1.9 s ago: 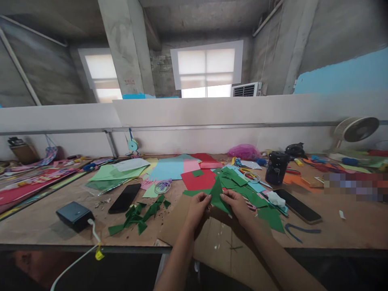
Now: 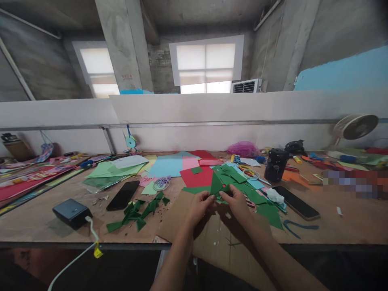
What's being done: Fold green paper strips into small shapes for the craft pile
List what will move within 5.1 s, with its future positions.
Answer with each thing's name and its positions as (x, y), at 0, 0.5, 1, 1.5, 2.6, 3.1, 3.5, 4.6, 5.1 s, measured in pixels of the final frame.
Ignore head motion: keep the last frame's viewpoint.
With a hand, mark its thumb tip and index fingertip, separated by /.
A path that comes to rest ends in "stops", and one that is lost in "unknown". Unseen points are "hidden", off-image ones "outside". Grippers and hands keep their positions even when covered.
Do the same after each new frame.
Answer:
right hand: (219, 191)/(224, 194) (219, 191)/(221, 194) (221, 189)/(225, 194) (222, 188)/(224, 194) (222, 188)/(225, 195) (218, 193)/(222, 198) (217, 194)/(218, 194) (217, 194)/(221, 194) (224, 187)/(223, 183)

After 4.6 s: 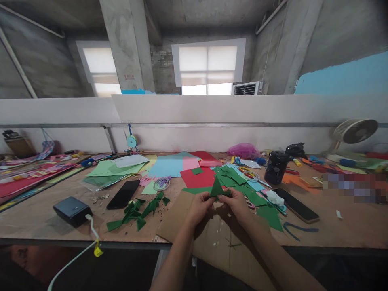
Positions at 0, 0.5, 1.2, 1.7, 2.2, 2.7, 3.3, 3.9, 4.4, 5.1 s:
folded green paper piece: (217, 189) (218, 193) (220, 197) (221, 198) (221, 197) (218, 194) (220, 196) (217, 195) (220, 196) (222, 192)
left hand: (218, 198)/(215, 203) (215, 200)/(212, 205) (215, 195)/(213, 205) (213, 194)/(212, 205) (215, 196)/(212, 205) (212, 192)/(208, 201) (216, 196)/(213, 205) (214, 193)/(209, 202) (216, 195)/(212, 205) (218, 196)/(213, 205)
right hand: (218, 195)/(222, 195) (225, 188)/(224, 184) (221, 196)/(220, 192) (223, 197)/(222, 195) (223, 197)/(222, 194) (222, 195)/(219, 188) (220, 194)/(220, 188) (220, 194)/(219, 187) (221, 193)/(221, 190) (219, 195)/(220, 198)

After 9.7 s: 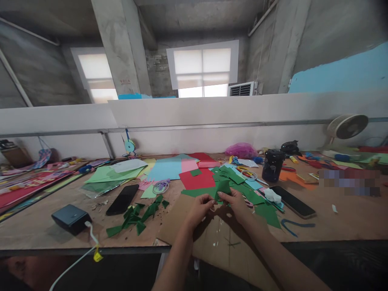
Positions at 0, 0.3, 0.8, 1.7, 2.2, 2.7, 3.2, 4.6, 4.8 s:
folded green paper piece: (222, 191) (222, 190) (223, 191) (217, 193) stops
left hand: (217, 201)/(214, 205) (218, 203)/(216, 203) (216, 202)/(215, 206) (216, 198)/(211, 202) (214, 197)/(210, 202) (216, 198)/(211, 202) (216, 198)/(212, 204) (206, 189)/(209, 198) (213, 194)/(209, 203)

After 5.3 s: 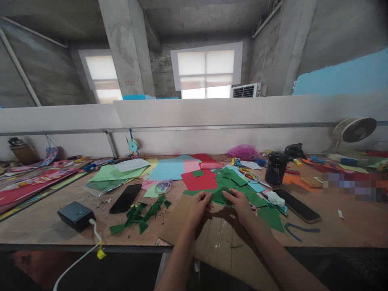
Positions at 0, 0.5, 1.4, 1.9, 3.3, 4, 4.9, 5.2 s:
pink-handled scissors: (252, 207) (246, 200) (242, 199) (235, 201) (231, 203) stops
left hand: (214, 193)/(211, 201) (214, 195)/(210, 200) (214, 197)/(210, 201) (213, 196)/(210, 200) (216, 198)/(212, 202) (216, 199)/(212, 202) (219, 201)/(215, 205) (219, 201)/(215, 206)
right hand: (223, 192)/(223, 194) (241, 198)/(241, 198) (247, 206)/(244, 202) (234, 199)/(230, 200) (231, 197)/(229, 208) (230, 198)/(229, 209) (229, 198)/(234, 210) (228, 198)/(235, 210)

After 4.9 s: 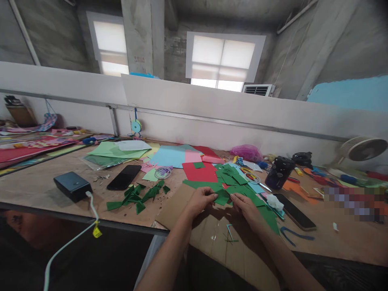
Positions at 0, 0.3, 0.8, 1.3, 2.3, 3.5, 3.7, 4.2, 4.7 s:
folded green paper piece: (222, 197) (223, 197) (221, 194) (217, 192) (214, 192) (214, 191) (215, 189) (211, 192) (213, 192)
pink-handled scissors: (232, 200) (233, 199) (237, 199) (242, 201) (252, 205) stops
left hand: (220, 195)/(215, 198) (221, 195)/(215, 199) (218, 192)/(213, 196) (217, 189)/(212, 193) (215, 185)/(214, 192) (219, 196)/(219, 197) (221, 196)/(219, 197) (218, 190)/(217, 193) (219, 191)/(216, 193)
right hand: (231, 194)/(233, 206) (230, 194)/(235, 206) (235, 192)/(234, 199) (219, 188)/(219, 190) (220, 195)/(214, 195) (221, 195)/(221, 200) stops

